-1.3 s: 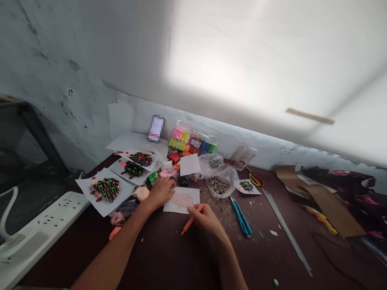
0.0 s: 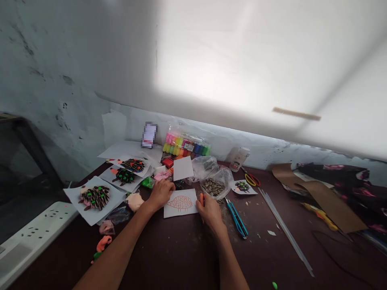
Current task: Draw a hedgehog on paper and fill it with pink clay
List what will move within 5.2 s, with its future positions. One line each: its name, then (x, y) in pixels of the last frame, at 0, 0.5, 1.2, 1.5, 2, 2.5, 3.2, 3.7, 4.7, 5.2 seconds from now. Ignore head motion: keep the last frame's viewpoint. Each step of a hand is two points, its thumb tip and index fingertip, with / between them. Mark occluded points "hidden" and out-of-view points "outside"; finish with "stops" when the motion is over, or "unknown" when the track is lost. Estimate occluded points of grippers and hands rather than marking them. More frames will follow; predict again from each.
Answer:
orange marker: (202, 200) (202, 199) (201, 199) (201, 198) (199, 198) (199, 198) (204, 201) hidden hidden (204, 214)
right hand: (200, 201)/(200, 203) (201, 198)/(201, 202) (200, 192)/(200, 202) (200, 191)/(199, 200) (198, 192)/(198, 200) (198, 192)/(198, 200) (202, 193)/(201, 201) (202, 197)/(205, 202) (179, 181)/(176, 181) (193, 183)/(189, 183)

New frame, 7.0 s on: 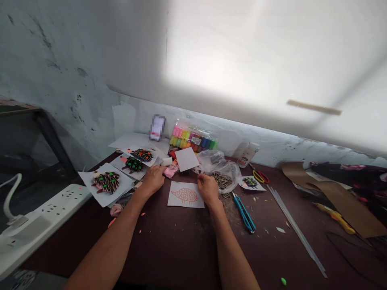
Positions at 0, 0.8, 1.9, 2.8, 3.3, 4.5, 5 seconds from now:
pink clay in plastic wrap: (171, 170) (170, 170) (171, 164) (179, 170) (185, 169) (182, 168) hidden
pale peach-pink clay lump: (138, 186) (138, 186) (138, 186) (138, 186) (138, 186) (174, 173) (176, 169)
left hand: (161, 175)/(167, 170) (164, 173)/(168, 174) (163, 167)/(168, 168) (173, 168)/(179, 161) (159, 167)/(162, 166) (171, 172)/(174, 173) (183, 170)/(182, 172)
right hand: (199, 180)/(197, 178) (199, 180)/(196, 179) (199, 166)/(197, 166) (185, 167)/(184, 172) (189, 170)/(189, 172) (183, 178)/(183, 176) (179, 173)/(180, 171)

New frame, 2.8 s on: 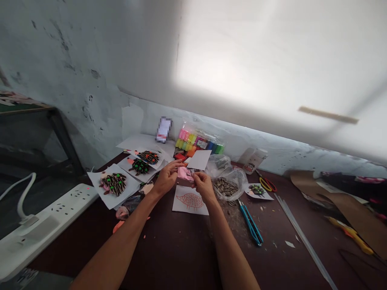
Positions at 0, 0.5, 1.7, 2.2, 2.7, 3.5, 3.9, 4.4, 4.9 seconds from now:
pale peach-pink clay lump: (147, 189) (147, 189) (181, 180) (185, 177) (186, 179) (186, 184) (185, 183) stops
left hand: (179, 172)/(185, 165) (165, 170)/(168, 169) (176, 176)/(179, 177) (189, 175)/(187, 177) (185, 175)/(187, 174) (187, 177)/(188, 176) (188, 177)/(188, 175) (185, 178)/(186, 175) (185, 179)/(186, 177)
right hand: (191, 172)/(190, 177) (194, 174)/(194, 177) (188, 183)/(188, 180) (185, 178)/(185, 175) (195, 172)/(191, 170) (190, 178)/(185, 179) (189, 178)/(187, 183) (187, 181)/(186, 183) (186, 183)/(183, 183)

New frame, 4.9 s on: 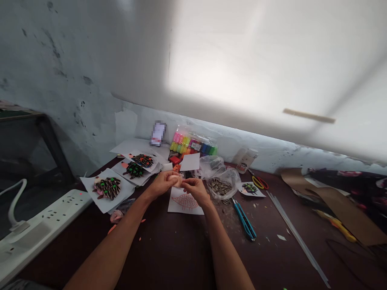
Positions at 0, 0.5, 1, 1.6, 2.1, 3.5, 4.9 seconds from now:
left hand: (179, 180)/(181, 178) (182, 180)/(182, 178) (181, 177)/(180, 176) (181, 180)/(181, 181) (180, 178)/(181, 177) (185, 181)/(180, 186) (181, 177)/(178, 177)
right hand: (180, 184)/(178, 184) (182, 185)/(182, 187) (181, 183)/(183, 182) (176, 187)/(176, 183) (179, 184)/(179, 186) (180, 186)/(178, 184) (192, 177)/(193, 177)

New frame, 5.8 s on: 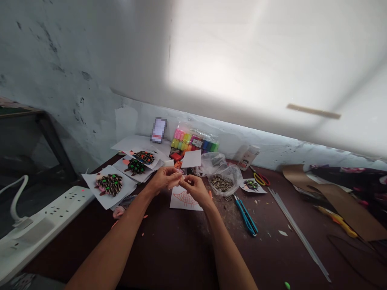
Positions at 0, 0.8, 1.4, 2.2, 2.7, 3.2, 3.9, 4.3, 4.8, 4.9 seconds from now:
pale peach-pink clay lump: (178, 177) (179, 178) (178, 177) (162, 181) (153, 183) stops
left hand: (184, 172)/(180, 177) (183, 181)/(180, 177) (185, 179)/(181, 180) (170, 175)/(174, 169) (185, 178)/(187, 179) (188, 178)/(186, 181) (185, 177)/(185, 178) (186, 174)/(184, 177) (187, 177)/(181, 179) (187, 178)/(181, 178)
right hand: (178, 180)/(182, 184) (182, 181)/(182, 186) (184, 181)/(182, 180) (188, 180)/(187, 180) (184, 178)/(184, 179) (186, 174)/(187, 175) (185, 174)/(182, 177) (180, 178)/(180, 177) (180, 179)/(181, 180) (180, 180)/(180, 180)

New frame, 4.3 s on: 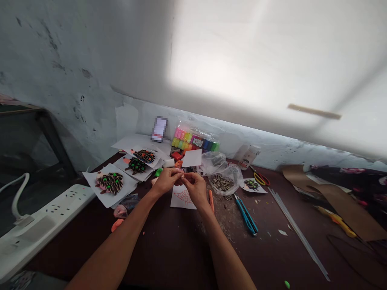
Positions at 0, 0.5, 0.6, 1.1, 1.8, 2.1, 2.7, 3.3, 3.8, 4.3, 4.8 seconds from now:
left hand: (187, 173)/(185, 176) (188, 177)/(182, 178) (188, 177)/(182, 177) (189, 183)/(184, 184) (174, 184)/(177, 184) (173, 186)/(177, 185) stops
right hand: (181, 177)/(181, 176) (181, 178)/(182, 179) (180, 180)/(181, 179) (183, 181)/(184, 186) (182, 193)/(181, 193) (182, 193)/(180, 192) (188, 194)/(182, 192) (187, 198)/(179, 195) (180, 197)/(176, 199) (185, 197)/(176, 192) (181, 199)/(175, 198)

